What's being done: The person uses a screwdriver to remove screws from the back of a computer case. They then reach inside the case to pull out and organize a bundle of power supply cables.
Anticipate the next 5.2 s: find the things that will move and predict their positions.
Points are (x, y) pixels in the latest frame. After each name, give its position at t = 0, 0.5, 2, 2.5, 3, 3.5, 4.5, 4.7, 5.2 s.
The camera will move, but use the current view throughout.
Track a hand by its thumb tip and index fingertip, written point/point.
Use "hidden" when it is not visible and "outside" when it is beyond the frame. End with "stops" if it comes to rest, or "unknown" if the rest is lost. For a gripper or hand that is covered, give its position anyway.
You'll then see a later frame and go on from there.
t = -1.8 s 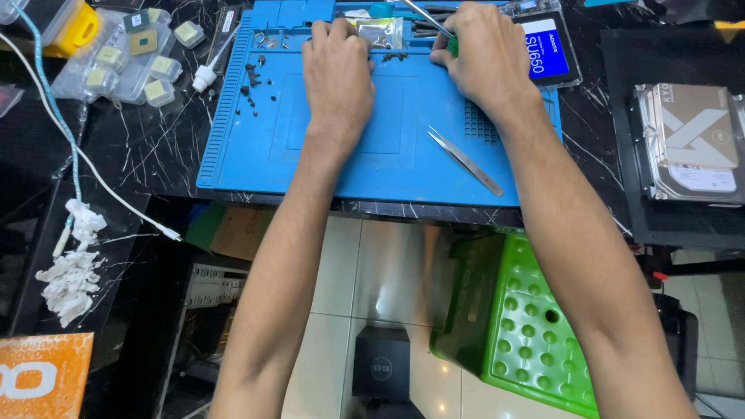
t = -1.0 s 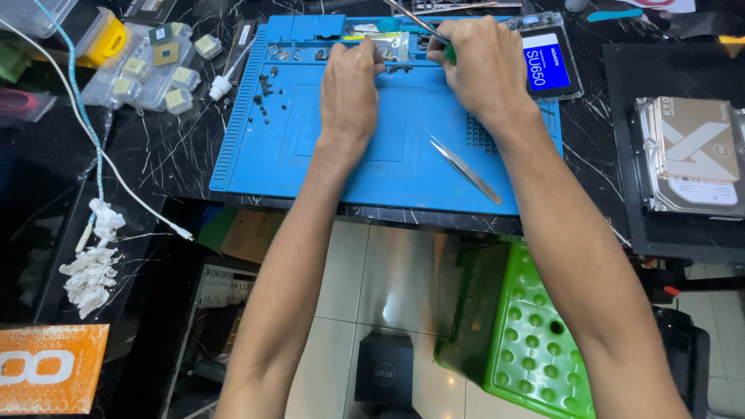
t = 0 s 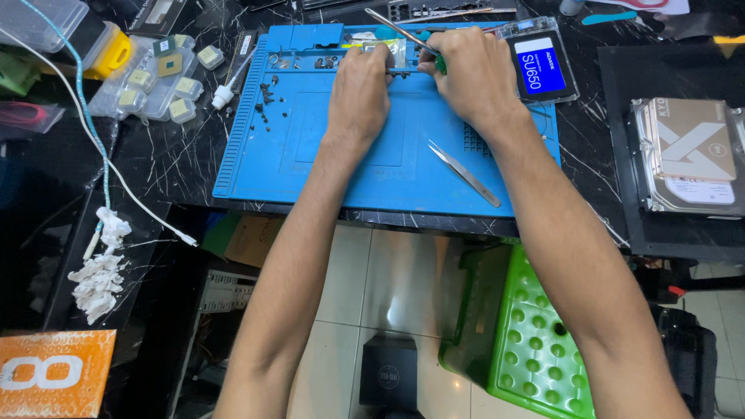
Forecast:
green and black screwdriver: (435, 56) (441, 60) outside outside hidden outside hidden hidden hidden
left hand: (386, 80)/(390, 72) (374, 74)/(389, 68) outside outside unknown
right hand: (423, 71)/(429, 66) (425, 64)/(429, 62) outside outside unknown

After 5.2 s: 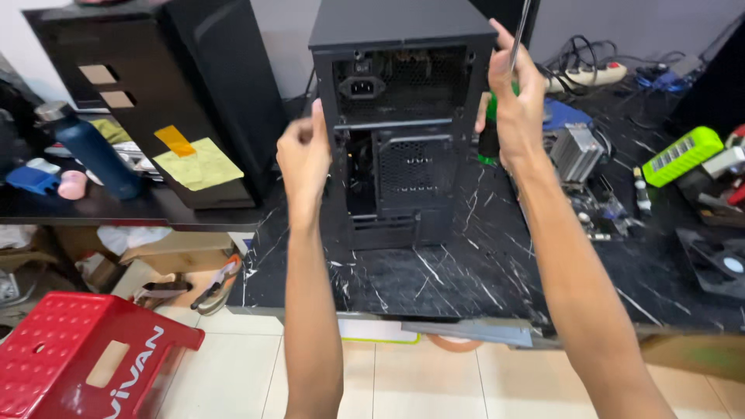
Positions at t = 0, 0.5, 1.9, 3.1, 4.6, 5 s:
green and black screwdriver: (503, 99) (489, 88) (489, 81) (570, 120) (500, 85) (521, 91)
left hand: (319, 110)/(333, 139) (294, 94)/(376, 87) (327, 69)/(377, 74) (329, 69)/(367, 67) (332, 75)/(371, 74) (329, 75)/(362, 76)
right hand: (504, 69)/(493, 26) (464, 79)/(455, 64) (450, 80)/(458, 74) (541, 136)/(562, 82) (427, 102)/(496, 78) (475, 86)/(518, 75)

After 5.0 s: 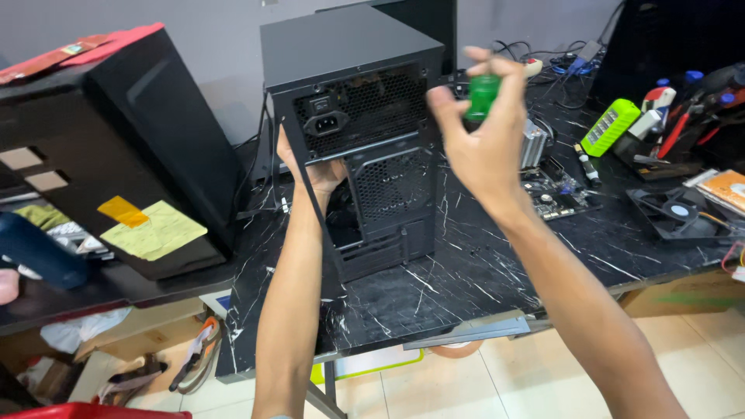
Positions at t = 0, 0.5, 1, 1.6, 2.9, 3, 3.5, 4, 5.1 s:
green and black screwdriver: (483, 93) (570, 116) (566, 119) (538, 100) (490, 114) (492, 107) (486, 104) (474, 117) (483, 104)
small screw: hidden outside (459, 98) (442, 70) (439, 73) (437, 71) (436, 72) (431, 75) (408, 75)
left hand: (287, 109)/(322, 105) (288, 112)/(323, 100) (289, 111)/(324, 104) (288, 110)/(325, 102) (293, 109)/(323, 99) (289, 108)/(321, 101) (286, 107)/(323, 96) (288, 104)/(324, 92) (283, 96)/(327, 86)
right hand: (439, 96)/(477, 79) (557, 148)/(583, 83) (556, 139)/(654, 122) (536, 124)/(625, 118) (458, 145)/(504, 143) (459, 162)/(534, 112) (490, 145)/(520, 131) (465, 164)/(487, 164) (497, 138)/(533, 107)

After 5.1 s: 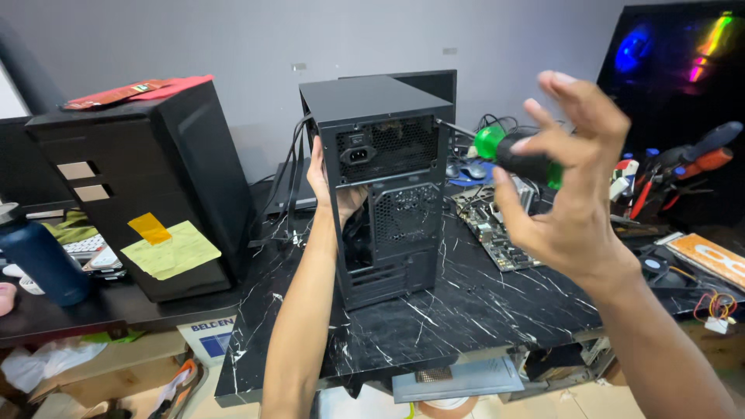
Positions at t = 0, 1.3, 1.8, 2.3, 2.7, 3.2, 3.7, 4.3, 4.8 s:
green and black screwdriver: (490, 143) (494, 152) (491, 152) (476, 159) (474, 159) (522, 162) (517, 204) (593, 300) (615, 321)
open black computer case: (382, 186) (382, 187) (383, 187) (385, 188) (384, 190) (388, 188) (384, 186) (397, 209) (397, 209)
small screw: (438, 121) (443, 126) (438, 133) (435, 139) (433, 140) hidden hidden hidden hidden
left hand: (320, 138)/(357, 133) (320, 138)/(358, 134) (320, 138)/(360, 133) (319, 136)/(358, 131) (319, 138)/(358, 136) (322, 139)/(366, 139) (314, 156)/(372, 170) (475, 320)/(471, 298) (479, 300)/(479, 302)
right hand: (499, 169)/(525, 145) (477, 177)/(534, 160) (473, 167)/(536, 154) (451, 184)/(501, 166) (463, 174)/(511, 176) (518, 182)/(592, 195) (530, 212)/(590, 238) (629, 300)/(676, 316) (645, 318)/(684, 327)

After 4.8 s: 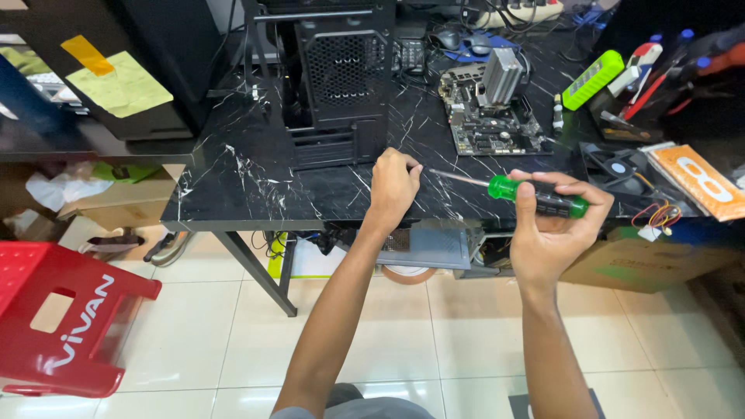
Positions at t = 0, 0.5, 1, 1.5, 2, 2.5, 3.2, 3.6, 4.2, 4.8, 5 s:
green and black screwdriver: (503, 189) (490, 181) (453, 169) (401, 158) (394, 153) (368, 167) (412, 31) (421, 28) (436, 47) (390, 79) (386, 68)
open black computer case: (326, 70) (326, 70) (326, 70) (326, 70) (326, 70) (326, 70) (321, 29) (337, 31) stops
small screw: hidden (411, 160) (374, 158) (308, 128) (295, 129) (307, 109) outside outside outside outside outside
left hand: (421, 171)/(420, 174) (414, 174)/(411, 166) (376, 165)/(373, 162) (322, 138)/(316, 134) (303, 139)/(297, 134) (307, 112)/(321, 97) outside outside outside/(271, 11) outside outside
right hand: (531, 188)/(563, 199) (525, 186)/(560, 195) (484, 179)/(519, 180) (413, 169)/(426, 155) (403, 165)/(419, 152) (369, 179)/(369, 154) (369, 42)/(394, 34) (383, 37)/(408, 29) (402, 72)/(431, 73) (391, 111)/(402, 68) (384, 100)/(408, 77)

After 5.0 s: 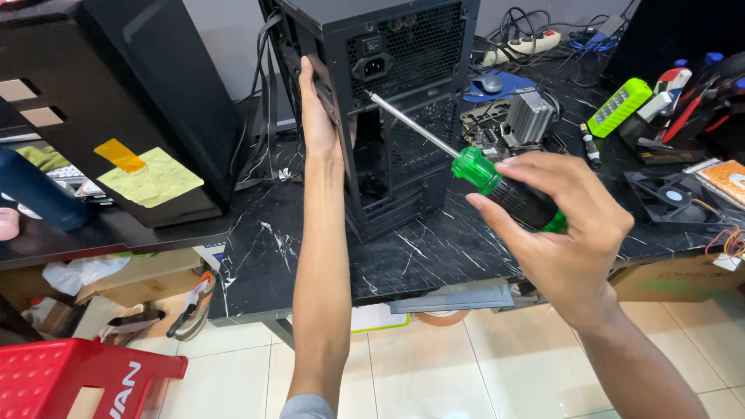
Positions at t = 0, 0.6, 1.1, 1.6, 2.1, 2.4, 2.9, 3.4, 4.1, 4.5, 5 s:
green and black screwdriver: (473, 166) (452, 158) (436, 158) (408, 154) (391, 166) (396, 156) (420, 145) (391, 161) (401, 161) (413, 151) (411, 150)
small screw: (369, 94) (359, 108) (354, 108) (346, 110) (341, 112) (337, 111) (343, 108) stops
left hand: (308, 64)/(336, 58) (305, 66)/(328, 64) (304, 66)/(324, 59) (299, 60)/(322, 53) (302, 62)/(322, 61) (299, 61)/(320, 55) (299, 60)/(320, 55) (301, 64)/(323, 62) (302, 61)/(324, 57) (301, 65)/(322, 58) (295, 63)/(313, 51)
right hand: (473, 197)/(504, 176) (456, 181)/(489, 171) (436, 189)/(465, 177) (396, 219)/(458, 179) (417, 207)/(402, 218) (417, 205)/(416, 210) (414, 183)/(484, 152) (397, 206)/(408, 216) (390, 216)/(429, 205) (406, 209)/(454, 183) (402, 213)/(461, 178)

